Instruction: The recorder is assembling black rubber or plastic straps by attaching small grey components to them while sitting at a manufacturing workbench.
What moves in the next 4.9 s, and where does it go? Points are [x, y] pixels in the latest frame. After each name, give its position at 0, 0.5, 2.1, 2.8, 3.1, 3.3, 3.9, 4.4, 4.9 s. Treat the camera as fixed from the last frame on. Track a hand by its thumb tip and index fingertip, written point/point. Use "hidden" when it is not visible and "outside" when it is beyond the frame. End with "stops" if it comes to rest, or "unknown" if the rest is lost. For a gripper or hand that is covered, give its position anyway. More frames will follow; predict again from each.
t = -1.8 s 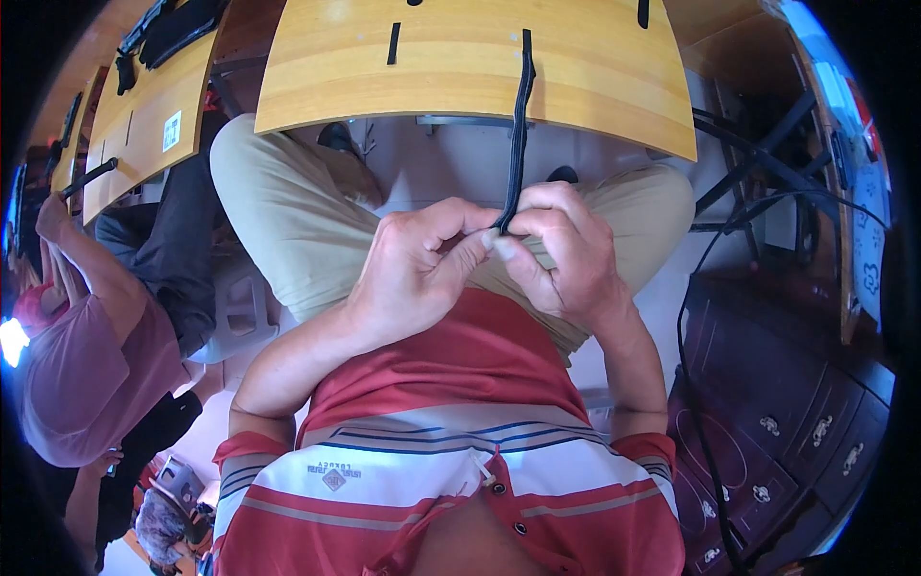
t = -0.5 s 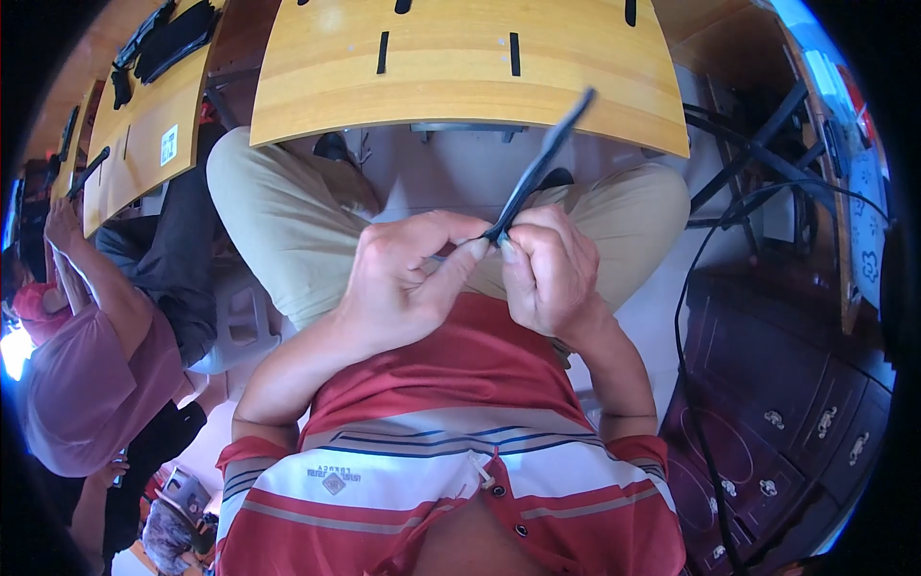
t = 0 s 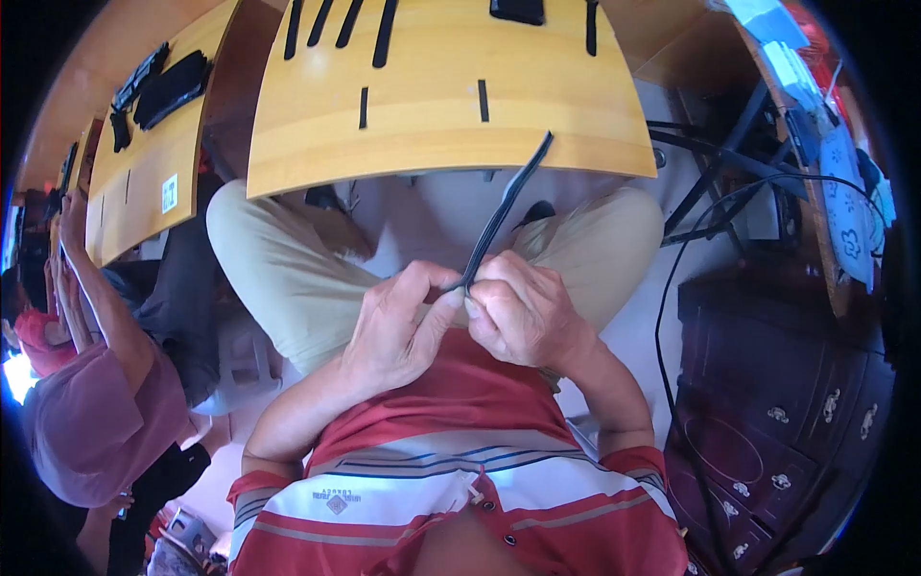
stack of black hook-and-loop straps: [502, 210] [509, 184] [435, 219] [466, 201] [496, 162] [489, 147] [407, 152] [400, 165] [380, 172]
left hand: [456, 298]/[451, 281] [471, 288]/[474, 273] [361, 291]/[362, 283] [401, 274]/[402, 262] [456, 276]/[453, 256] [462, 286]/[459, 263] [449, 254]/[445, 249] [449, 261]/[448, 255] [448, 262]/[447, 254]
right hand: [473, 300]/[485, 297] [484, 279]/[498, 271] [597, 161]/[603, 163] [534, 203]/[551, 194] [475, 223]/[511, 208] [477, 219]/[501, 213] [459, 262]/[468, 235] [466, 265]/[465, 246] [470, 264]/[464, 246]

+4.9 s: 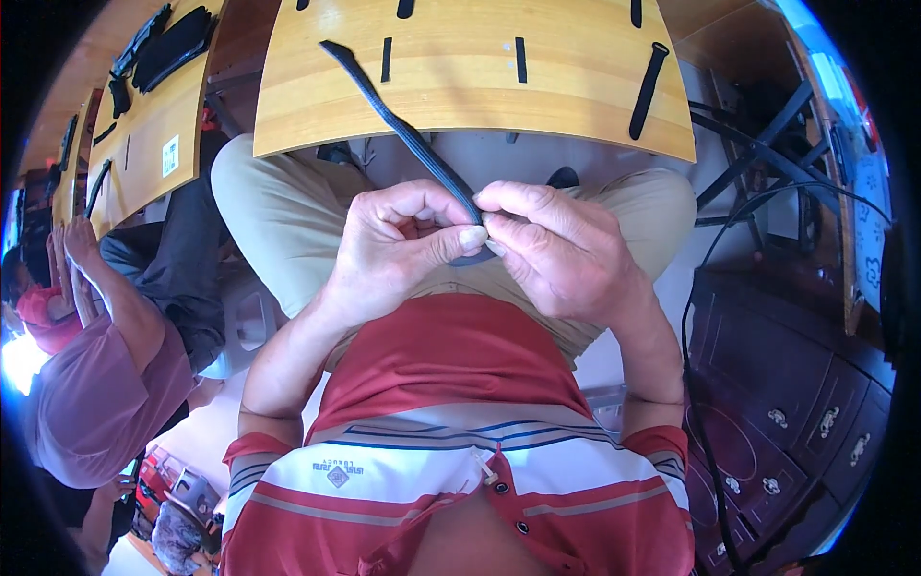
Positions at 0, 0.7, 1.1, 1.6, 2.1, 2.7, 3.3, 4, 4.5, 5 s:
stack of black hook-and-loop straps: [404, 132] [389, 111] [427, 109] [506, 126] [531, 132] [499, 144] [483, 121] [489, 99] [429, 205] [375, 154]
black hook-and-loop strap: hidden hidden hidden hidden hidden hidden hidden hidden [812, 74] [676, 11]
left hand: [478, 238]/[476, 228] [467, 227]/[463, 215] [477, 226]/[472, 206] [477, 233]/[478, 213] [478, 234]/[485, 216] [468, 238]/[473, 233] [484, 230]/[486, 212] [502, 228]/[489, 216] [377, 303]/[370, 303] [337, 273]/[348, 278]
right hand: [501, 240]/[499, 222] [503, 225]/[494, 206] [501, 226]/[502, 210] [501, 226]/[508, 216] [501, 229]/[512, 231] [499, 247]/[511, 234] [502, 214]/[512, 193] [503, 216]/[515, 204] [859, 153]/[849, 142] [718, 77]/[708, 69]

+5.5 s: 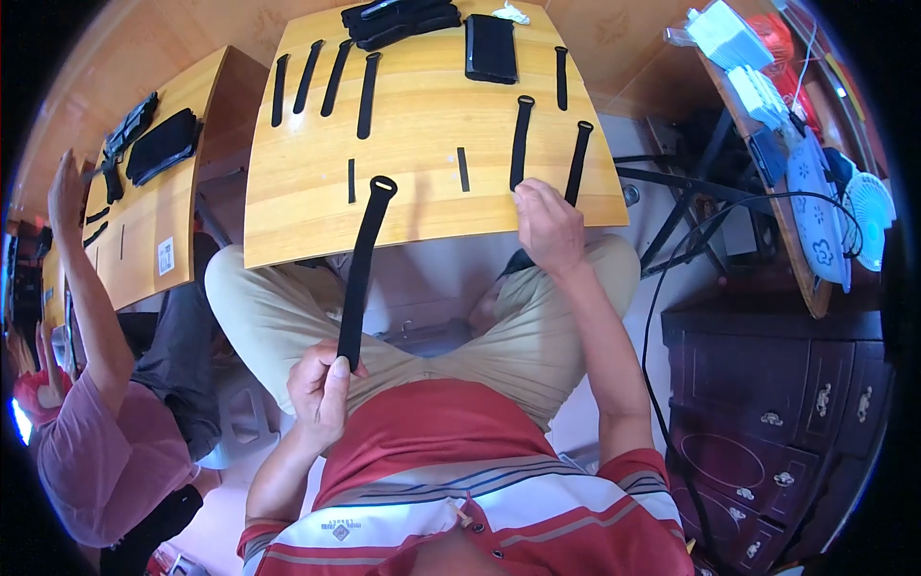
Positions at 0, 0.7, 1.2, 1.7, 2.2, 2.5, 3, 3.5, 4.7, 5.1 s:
stack of black hook-and-loop straps: [360, 271] [404, 228] [399, 226] [381, 225] [377, 229] [388, 228] [377, 228] [371, 227] [437, 212] [428, 218]
left hand: [342, 361]/[349, 364] [419, 342]/[413, 334] [416, 337]/[413, 332] [420, 324]/[414, 318] [423, 319]/[421, 317] [428, 319]/[425, 317] [431, 318]/[429, 316] [429, 316]/[425, 308] stops
right hand: [524, 198]/[524, 192] [422, 340]/[429, 307] [434, 330]/[432, 310] [429, 337]/[434, 309] [442, 333]/[437, 315] [444, 329]/[441, 313] [450, 331]/[441, 315] [448, 323]/[442, 311] [450, 307]/[448, 302] [450, 306]/[446, 301]

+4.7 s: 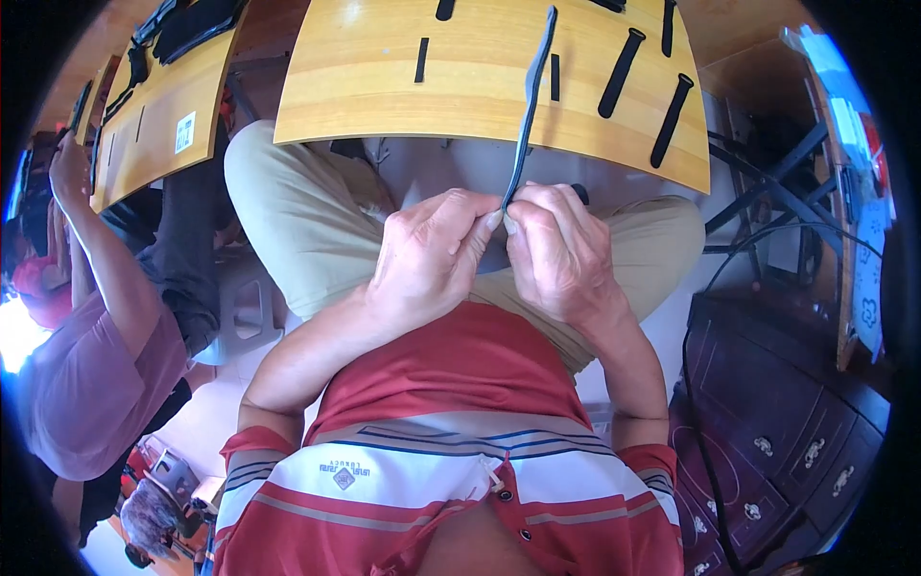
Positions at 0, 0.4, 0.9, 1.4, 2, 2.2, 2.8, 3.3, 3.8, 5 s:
stack of black hook-and-loop straps: [530, 108] [516, 112] [458, 144] [428, 144] [463, 140] [432, 178] hidden [765, 95] [727, 83] [454, 159]
black hook-and-loop strap: hidden hidden hidden hidden hidden hidden [204, 200] [182, 110] [281, 79] [306, 84]
left hand: [494, 219]/[492, 208] [486, 220]/[486, 210] [473, 256]/[470, 237] [495, 275]/[479, 247] [507, 260]/[492, 245] [494, 269]/[486, 274] [214, 241]/[239, 254] [207, 144]/[241, 134] [303, 122]/[327, 128] [456, 238]/[455, 202]
right hand: [517, 223]/[521, 215] [517, 221]/[519, 214] [481, 259]/[497, 224] [486, 258]/[501, 240] [514, 247]/[524, 234] [514, 254]/[525, 245] [864, 173]/[853, 161] [812, 195]/[798, 185] [788, 182]/[773, 171] [522, 196]/[547, 173]

